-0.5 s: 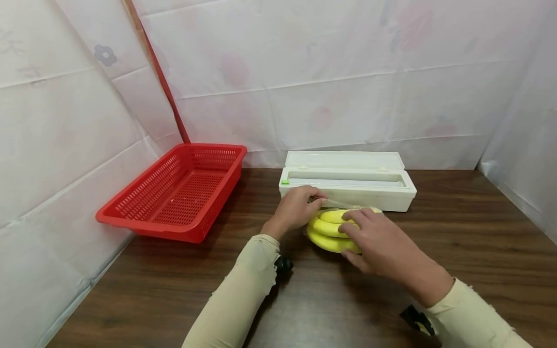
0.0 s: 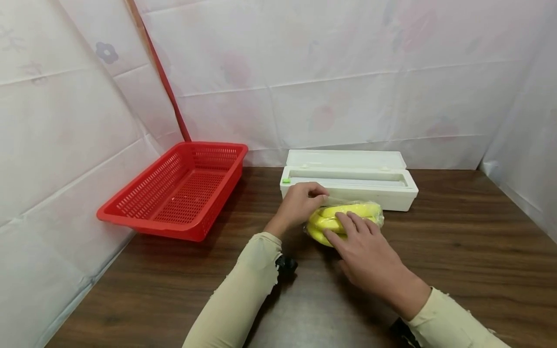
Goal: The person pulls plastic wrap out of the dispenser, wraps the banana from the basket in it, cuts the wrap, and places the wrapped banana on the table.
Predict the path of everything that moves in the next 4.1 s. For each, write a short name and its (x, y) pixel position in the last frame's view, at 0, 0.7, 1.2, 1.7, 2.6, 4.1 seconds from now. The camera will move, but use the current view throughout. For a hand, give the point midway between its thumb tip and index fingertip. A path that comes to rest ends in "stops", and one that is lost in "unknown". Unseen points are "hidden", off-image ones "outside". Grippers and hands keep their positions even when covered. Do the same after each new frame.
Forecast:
left hand: (321, 196) (321, 194) (322, 195) (323, 192) (328, 201) (329, 216)
right hand: (326, 246) (330, 236) (331, 237) (332, 235) stops

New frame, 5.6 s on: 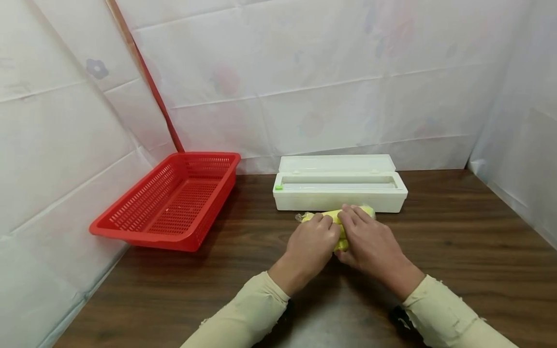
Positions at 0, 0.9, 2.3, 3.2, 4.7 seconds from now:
left hand: (326, 232) (326, 229) (317, 229) (316, 226) (314, 221)
right hand: (333, 234) (326, 237) (328, 234) (332, 224) (368, 212)

